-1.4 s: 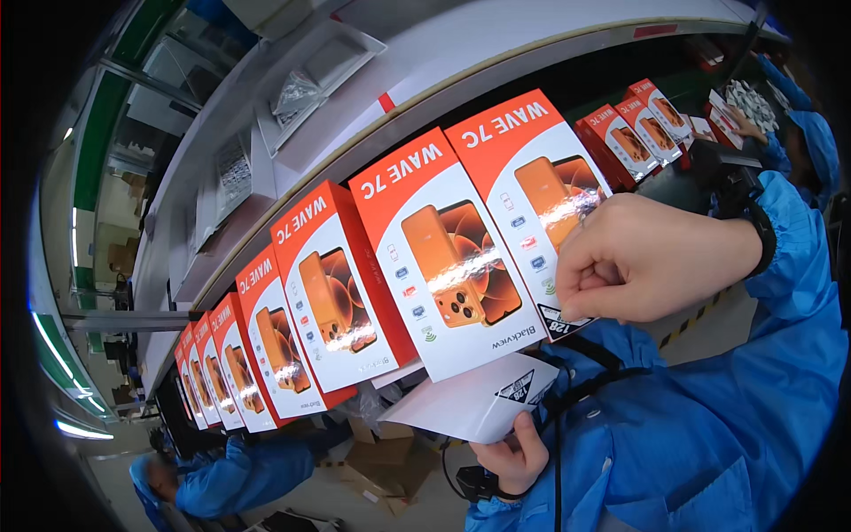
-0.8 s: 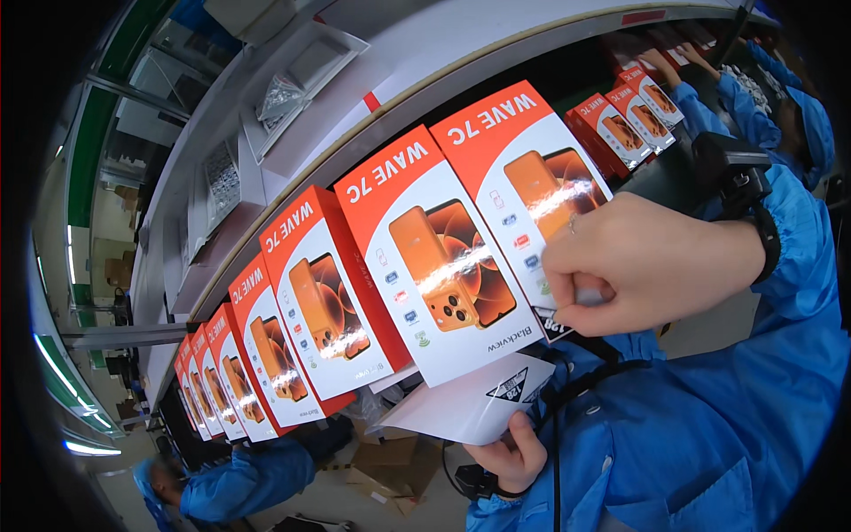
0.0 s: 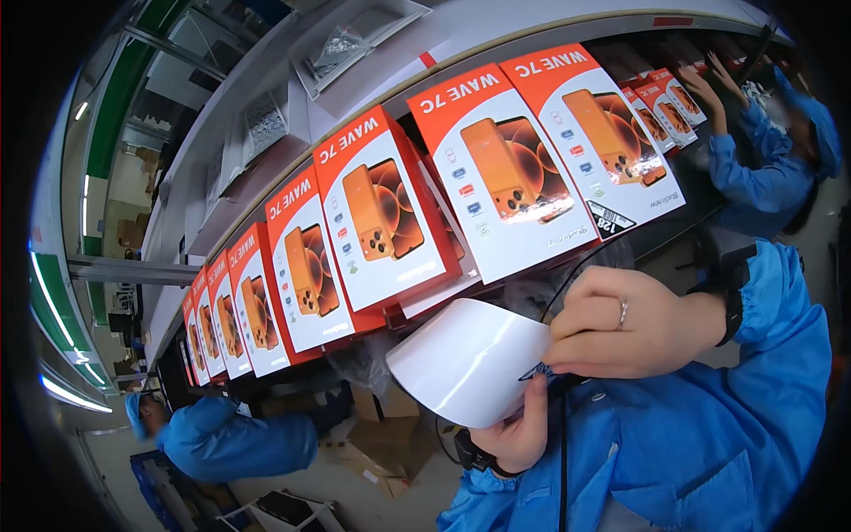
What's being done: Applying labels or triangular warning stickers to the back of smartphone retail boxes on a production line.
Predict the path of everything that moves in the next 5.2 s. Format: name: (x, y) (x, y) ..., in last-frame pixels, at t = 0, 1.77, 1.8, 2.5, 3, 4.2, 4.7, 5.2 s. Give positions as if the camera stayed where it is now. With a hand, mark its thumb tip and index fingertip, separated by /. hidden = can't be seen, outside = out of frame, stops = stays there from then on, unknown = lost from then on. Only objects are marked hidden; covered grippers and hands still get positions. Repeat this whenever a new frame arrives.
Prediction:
white backing sheet with few stickers: (468, 362) (385, 358) (384, 358) (387, 362) (356, 421) (362, 384) (370, 383) (382, 398)
black triangular 128 sticker: (535, 371) (491, 270) stops
black triangular 128 sticker: hidden (503, 351) (503, 351) (515, 398) (464, 453) (360, 300) (367, 303) (357, 295)
left hand: (537, 376)/(506, 359) (455, 368)/(427, 344) (456, 368)/(426, 344) (462, 408)/(404, 373) (488, 444)/(436, 422) (393, 399)/(378, 373) (390, 397)/(371, 371) (419, 442)/(392, 394)
right hand: (572, 362)/(565, 349) (514, 263)/(521, 262) (514, 263)/(521, 263) (537, 397)/(547, 358) (507, 444)/(488, 436) (379, 289)/(399, 291) (385, 295)/(403, 283) (424, 401)/(435, 368)

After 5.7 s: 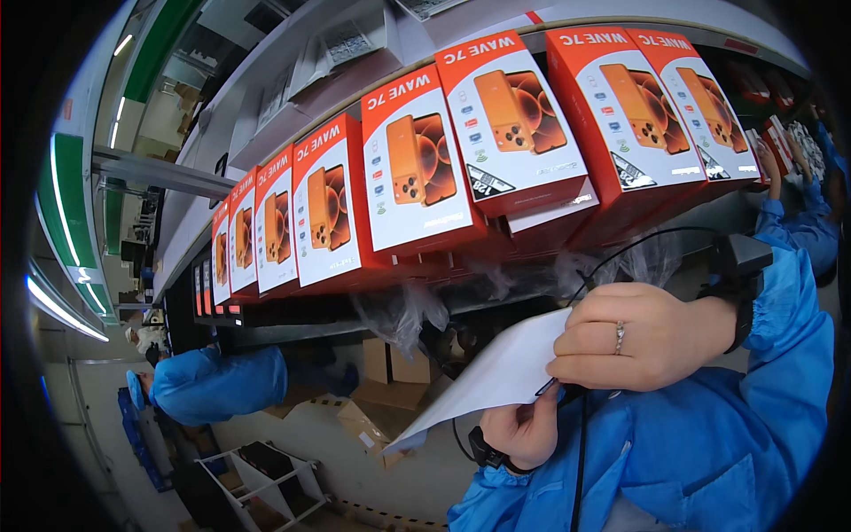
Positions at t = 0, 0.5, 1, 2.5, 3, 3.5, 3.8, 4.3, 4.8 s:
white backing sheet with few stickers: (495, 372) (387, 347) (402, 323) (406, 418) hidden hidden hidden hidden hidden
full sheet of triangular stickers: hidden hidden hidden hidden hidden hidden hidden (343, 40) (284, 49)
black triangular 128 sticker: (547, 387) (465, 317) (380, 241) stops
left hand: (546, 379)/(529, 368) (450, 362)/(446, 310) (399, 346)/(409, 319) (430, 408)/(417, 402) (476, 331)/(468, 325) (200, 331)/(199, 336) (238, 49)/(239, 46) (337, 57)/(335, 57) (246, 57)/(248, 53)
right hand: (587, 376)/(563, 365) (483, 369)/(484, 354) (403, 234)/(424, 236) (536, 391)/(543, 380) (585, 368)/(594, 362) (500, 355)/(512, 350) (543, 355)/(553, 355) (587, 347)/(596, 350) (531, 338)/(543, 334)

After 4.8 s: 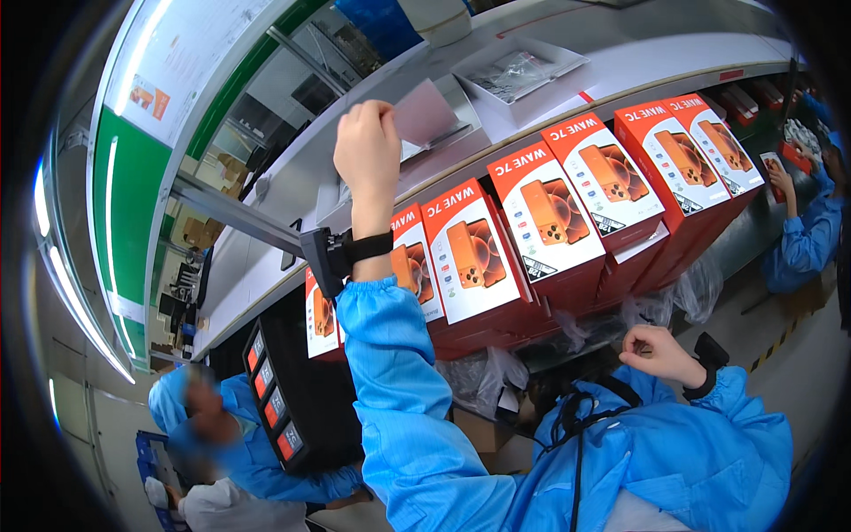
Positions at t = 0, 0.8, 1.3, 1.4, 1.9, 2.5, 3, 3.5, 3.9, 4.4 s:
full sheet of triangular stickers: (423, 114) (575, 297) (581, 367) (578, 379) (543, 369) (473, 398) (478, 370) (478, 368) (471, 372) (466, 384)
left hand: (387, 114)/(387, 111) (572, 430)/(563, 408) (562, 389)/(561, 381) (553, 392)/(552, 382) (533, 388)/(530, 381) (491, 397)/(479, 385) (470, 388)/(462, 382) (472, 382)/(463, 376) (468, 384)/(453, 375) (472, 405)/(443, 389)
right hand: (624, 358)/(632, 353) (603, 338)/(588, 330) (592, 356)/(592, 351) (589, 369)/(591, 362) (551, 384)/(547, 368) (485, 391)/(490, 384) (477, 307)/(488, 309) (475, 304)/(487, 308) (477, 311)/(481, 291) (492, 380)/(492, 361)

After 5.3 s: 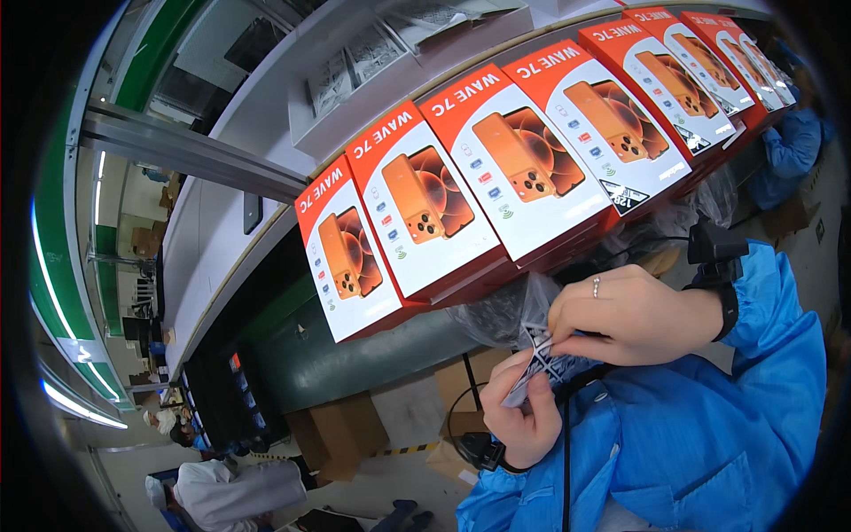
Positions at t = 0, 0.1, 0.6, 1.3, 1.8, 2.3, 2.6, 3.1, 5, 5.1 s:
full sheet of triangular stickers: (539, 362) (535, 352) (529, 325) (531, 313) (501, 349) (446, 370) (438, 387) (403, 368) (369, 400) (371, 419)
black triangular 128 sticker: (537, 338) (537, 321) (519, 242) (522, 250) (516, 240) stops
black triangular 128 sticker: hidden hidden hidden hidden hidden (483, 355) (468, 368) (405, 296) (412, 276) (412, 276)
left hand: (538, 375)/(518, 366) (525, 363)/(505, 354) (510, 345)/(497, 334) (510, 332)/(497, 320) (474, 372)/(453, 356) (492, 382)/(421, 366) (478, 385)/(434, 373) (404, 389)/(374, 374) (390, 429)/(388, 400) (393, 430)/(388, 404)
right hand: (567, 357)/(568, 339) (562, 356)/(565, 338) (534, 222)/(544, 230) (538, 236)/(544, 238) (562, 362)/(573, 319) (514, 378)/(495, 357) (496, 382)/(489, 365) (423, 290)/(442, 279) (408, 427)/(397, 409) (409, 430)/(394, 415)

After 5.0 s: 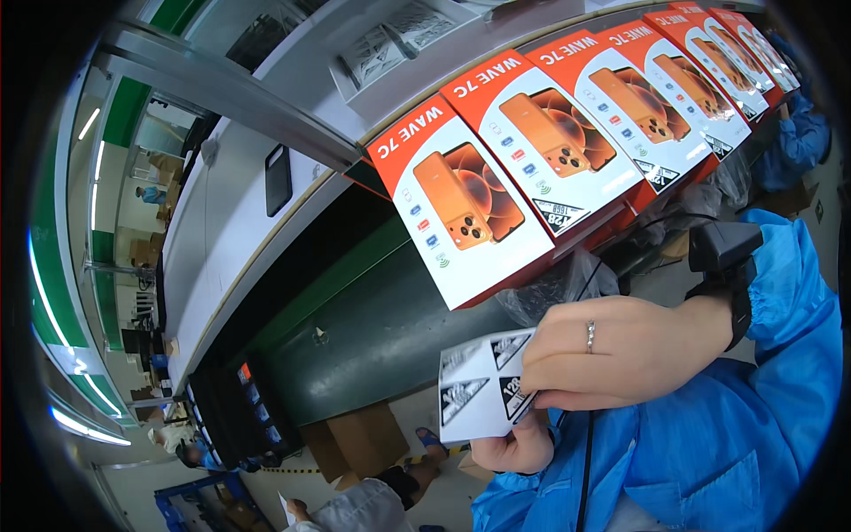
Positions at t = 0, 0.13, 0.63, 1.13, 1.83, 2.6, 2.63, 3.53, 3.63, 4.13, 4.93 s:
full sheet of triangular stickers: (487, 386) (486, 411) (500, 363) (419, 377) (436, 393) (506, 300) (508, 303) (642, 185) (650, 186) (770, 97) hidden
double stack of orange phone boxes: (596, 120) (596, 120) (596, 120) (596, 120) (596, 120) (609, 118) (615, 119) (656, 39) (673, 36) hidden outside
black triangular 128 sticker: (656, 174) (656, 174) (656, 174) hidden hidden (679, 154) (682, 152) (725, 69) (741, 62) hidden hidden
black triangular 128 sticker: (513, 395) (509, 407) (484, 356) (455, 298) (455, 285) hidden hidden hidden hidden hidden hidden
left hand: (514, 419)/(496, 386) (511, 420)/(491, 392) (497, 377)/(486, 374) (452, 382)/(431, 371) (388, 411)/(376, 333) (406, 294)/(412, 252) (408, 299)/(411, 256) (571, 106)/(552, 82) (580, 98)/(565, 72) unknown
right hand: (552, 406)/(547, 383) (548, 411)/(535, 394) (543, 390)/(545, 372) (475, 280)/(491, 278) (571, 263)/(542, 198) (576, 229)/(558, 199) (580, 232)/(562, 204) (685, 35)/(642, 37) (698, 23)/(648, 28) unknown

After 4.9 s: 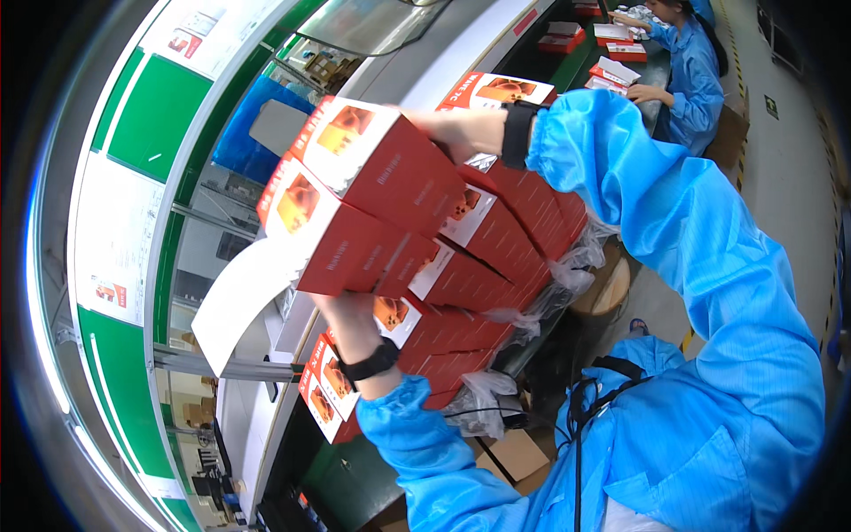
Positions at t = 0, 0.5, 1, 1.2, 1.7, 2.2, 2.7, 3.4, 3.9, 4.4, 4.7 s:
full sheet of triangular stickers: (242, 295) (288, 149) (329, 190) (356, 105) (556, 134) (597, 233) (514, 157) (522, 111) (540, 139) (554, 160) (550, 150)
double stack of orange phone boxes: (366, 202) (440, 102) (442, 101) (466, 48) (613, 81) (629, 168) (630, 165) (625, 149) (621, 146) stops
small stack of orange phone boxes: hidden (558, 121) (558, 121) (558, 121) (558, 121) (558, 121) (555, 116) (570, 91) (574, 84) stops
black triangular 128 sticker: hidden hidden hidden (438, 8) (650, 101) (662, 187) hidden hidden hidden hidden hidden
left hand: (312, 254)/(323, 228) (390, 133)/(401, 121) (406, 138)/(421, 131) (451, 69)/(456, 66) (603, 136)/(607, 121) (602, 203)/(597, 204) (535, 143)/(542, 144) (557, 112)/(566, 109) (547, 155)/(556, 161) (592, 164)/(605, 159) (595, 164)/(607, 159)
right hand: (370, 110)/(364, 149) (471, 27)/(457, 61) (487, 36)/(468, 53) outside/(502, 9) (643, 50)/(628, 59) (631, 128)/(621, 134) (636, 134)/(631, 143) (638, 128)/(631, 138) (635, 124)/(625, 135) (630, 122)/(621, 138) (624, 125)/(618, 139)

